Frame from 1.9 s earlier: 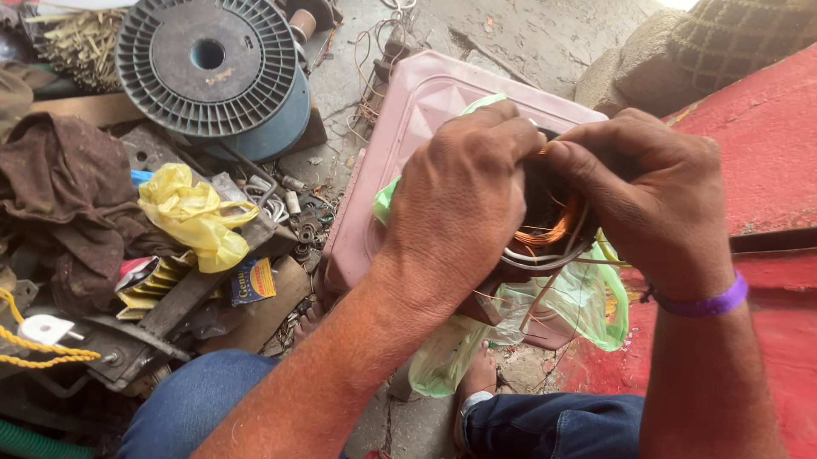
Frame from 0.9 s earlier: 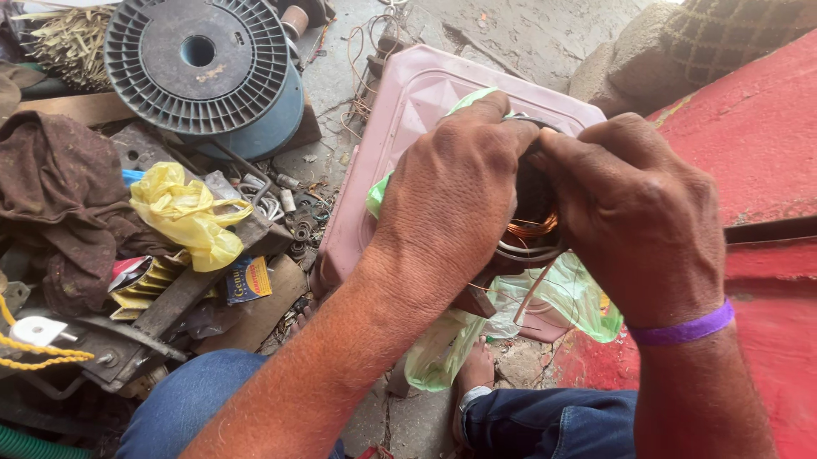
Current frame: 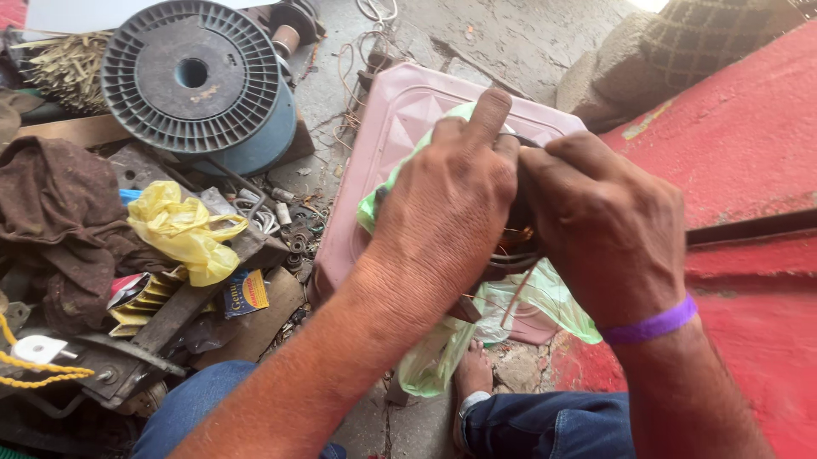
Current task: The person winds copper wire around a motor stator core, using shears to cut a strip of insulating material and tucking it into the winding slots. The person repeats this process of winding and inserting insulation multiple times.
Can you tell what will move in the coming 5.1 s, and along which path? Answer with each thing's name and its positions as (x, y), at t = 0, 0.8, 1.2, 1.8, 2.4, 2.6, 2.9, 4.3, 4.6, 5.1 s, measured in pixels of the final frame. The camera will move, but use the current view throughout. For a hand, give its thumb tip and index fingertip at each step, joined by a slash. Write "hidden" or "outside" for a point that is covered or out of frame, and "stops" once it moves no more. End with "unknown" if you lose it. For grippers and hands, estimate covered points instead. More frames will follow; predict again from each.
motor stator with copper windings: (517, 236) (505, 225) (506, 212) (501, 211) (514, 209) (513, 210) (499, 205) (476, 235) (485, 244) (477, 245)
left hand: (484, 172)/(485, 152) (477, 177)/(489, 149) (484, 170)/(492, 142) (498, 166)/(491, 146) (503, 167)/(498, 148) (505, 162)/(497, 140) (479, 133)/(466, 110) (522, 353)/(392, 254) (452, 240)/(441, 179) (442, 222)/(452, 182)
right hand: (523, 172)/(519, 163) (520, 181)/(521, 160) (528, 171)/(533, 153) (527, 180)/(520, 156) (576, 164)/(574, 134) (626, 154)/(629, 121) (660, 220)/(658, 179) (564, 275)/(539, 194) (583, 271)/(612, 172) (636, 242)/(678, 153)

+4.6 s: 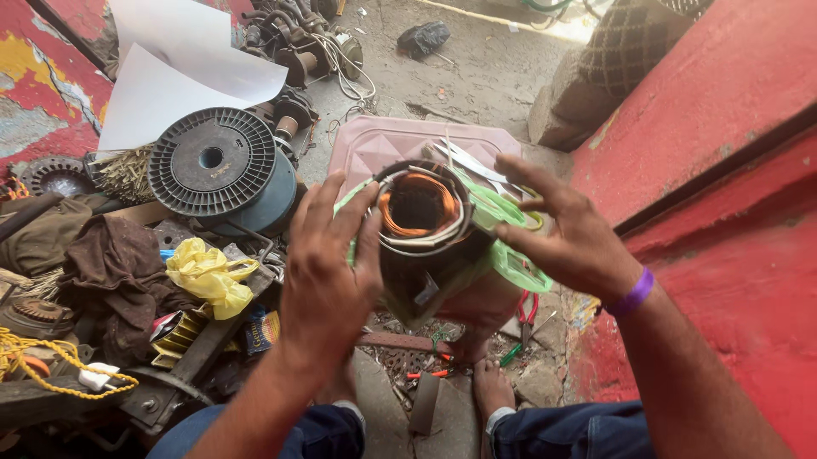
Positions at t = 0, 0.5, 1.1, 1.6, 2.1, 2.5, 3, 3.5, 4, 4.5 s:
yellow-handled shears: (492, 176) (492, 176) (494, 179) (496, 182) (548, 129) (619, 112) (730, 313) outside stops
long dark insulation strip: (424, 403) (424, 403) (424, 403) (424, 403) (413, 378) (399, 346) (366, 270) (395, 354) (431, 390) (424, 398)
left hand: (382, 221)/(368, 183) (378, 213)/(382, 186) (283, 248)/(291, 243) (425, 444)/(419, 436) (431, 415)/(427, 414) (446, 386)/(449, 380) (329, 339)/(328, 301) (346, 394)/(347, 342) (371, 423)/(370, 362) (363, 431)/(366, 366)
right hand: (498, 232)/(498, 156) (531, 202)/(541, 133) (529, 211)/(525, 193) (512, 206)/(516, 185) (563, 161)/(585, 113) (634, 151)/(667, 113) (692, 302)/(712, 274) outside outside outside

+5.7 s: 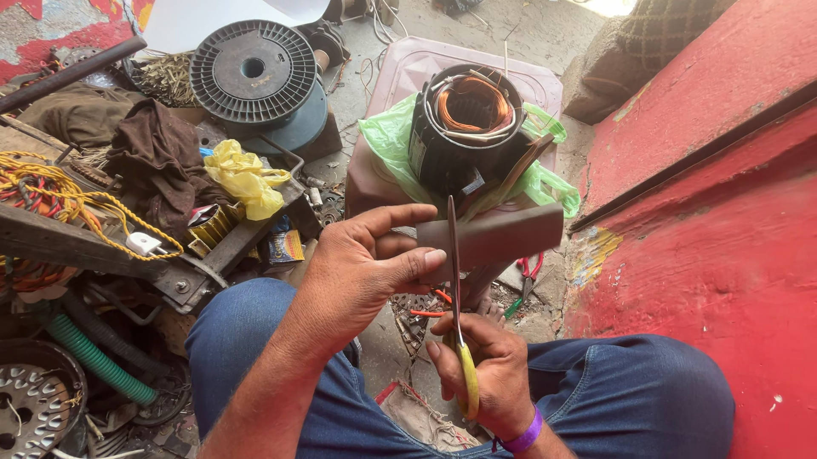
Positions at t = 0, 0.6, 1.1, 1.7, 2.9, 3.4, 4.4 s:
yellow-handled shears: (458, 325) (461, 340) (474, 328) (477, 327) (490, 325) (492, 324) (714, 249)
small dark insulation piece: hidden (427, 211) (463, 231) (464, 230) (472, 262) (468, 265) (340, 199)
left hand: (435, 258)/(435, 214) (425, 234)/(427, 210) (468, 262)/(451, 218) (465, 261)/(451, 217) (459, 282)/(474, 238) (459, 288)/(472, 239) (370, 204)/(359, 161)
right hand: (432, 349)/(432, 331) (423, 368)/(432, 322) (432, 352)/(441, 317) (444, 354)/(448, 330) (458, 352)/(459, 322) (466, 349)/(467, 328) (659, 281)/(776, 260)

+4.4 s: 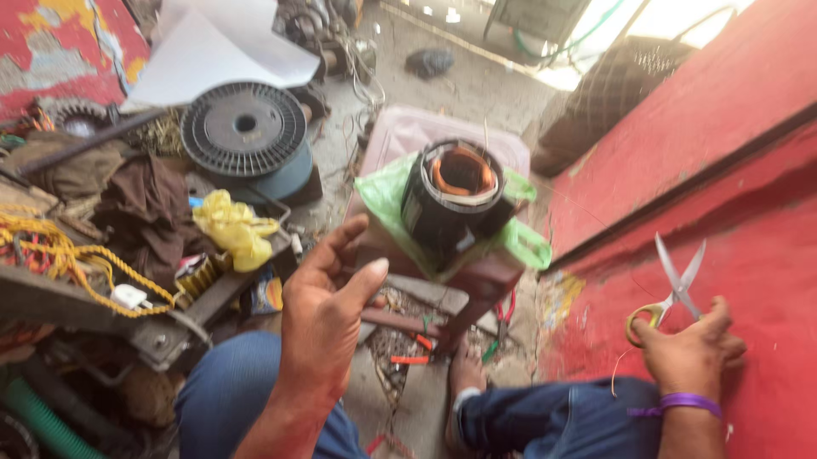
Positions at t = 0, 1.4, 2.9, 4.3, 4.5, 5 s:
yellow-handled shears: (671, 296) (521, 213) stops
small dark insulation piece: (347, 261) (467, 132) (394, 218) (258, 63) (262, 62) (240, 56)
left hand: (377, 267)/(365, 225) (476, 160)/(462, 159) (398, 231)/(434, 216) (282, 55)/(299, 20) (287, 55)/(306, 21) (267, 48)/(288, 20)
right hand: (628, 325)/(722, 304) (615, 175)/(628, 157) (535, 216)/(541, 192) (492, 171)/(493, 171) (491, 172)/(497, 171) (498, 167)/(498, 166)

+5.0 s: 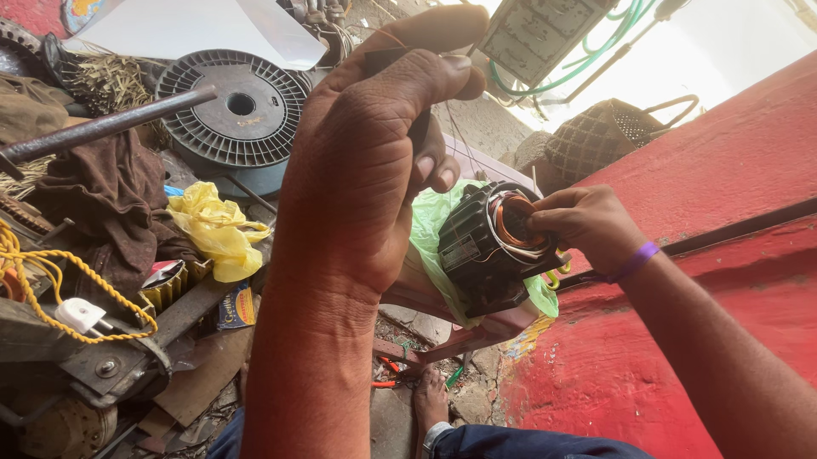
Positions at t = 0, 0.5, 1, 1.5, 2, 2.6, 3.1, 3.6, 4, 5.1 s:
motor stator with copper windings: (498, 242) (498, 242) (498, 242) (498, 242) (498, 242) (498, 242) (498, 242) (498, 242) (483, 248) (481, 230)
small dark insulation piece: (389, 64) (376, 60) (384, 59) (434, 121) (510, 198) (565, 253) (540, 204) (520, 198) (511, 203) (500, 189)
left hand: (448, 70)/(465, 36) (440, 72)/(456, 22) (447, 71)/(457, 23) (485, 57)/(487, 14) (627, 110)/(606, 71) (562, 209)/(574, 182) (457, 248)/(470, 252) (443, 188)/(438, 189) (454, 226)/(465, 196) (465, 210)/(483, 174)
right hand: (535, 219)/(530, 215) (526, 217)/(523, 207) (525, 218)/(521, 206) (516, 213)/(515, 207) (600, 224)/(600, 189) (563, 275)/(545, 250) (555, 222)/(550, 205) (536, 212)/(526, 203) (524, 211)/(524, 200) (511, 209)/(510, 198)

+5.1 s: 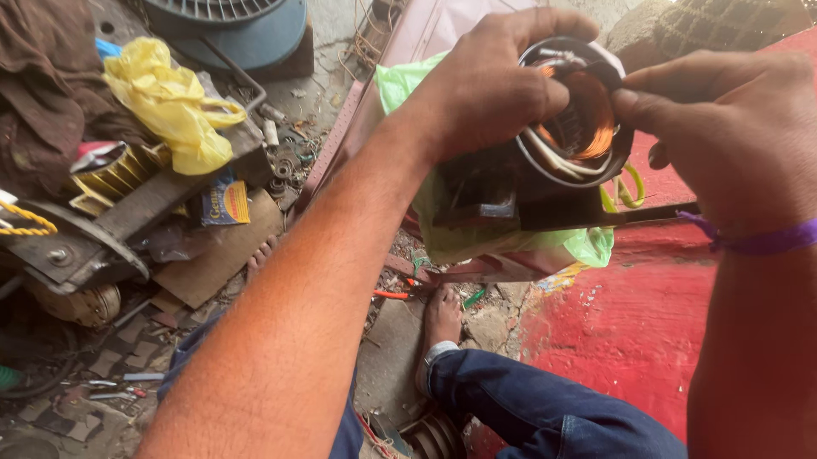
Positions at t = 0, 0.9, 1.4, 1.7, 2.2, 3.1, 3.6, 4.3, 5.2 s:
motor stator with copper windings: (562, 134) (562, 138) (555, 142) (558, 139) (561, 144) (563, 149) (564, 147) (557, 157) (558, 164)
small dark insulation piece: (610, 64) (607, 57) (583, 63) (586, 58) (575, 63) (603, 71) (601, 74) (598, 69) (619, 98)
left hand: (542, 99)/(585, 36) (535, 72)/(587, 38) (550, 60)/(585, 40) (548, 63)/(588, 45) (548, 67)/(589, 47) (594, 74)/(588, 51) (590, 74)/(588, 51) (596, 81)/(585, 58) (606, 81)/(591, 61)
right hand: (622, 101)/(626, 81) (622, 81)/(625, 72) (610, 78)/(617, 81) (609, 69)/(615, 76) (598, 90)/(601, 80) (619, 87)/(615, 87) (612, 82)/(611, 86) (618, 91)/(616, 96) (639, 102)/(632, 93)

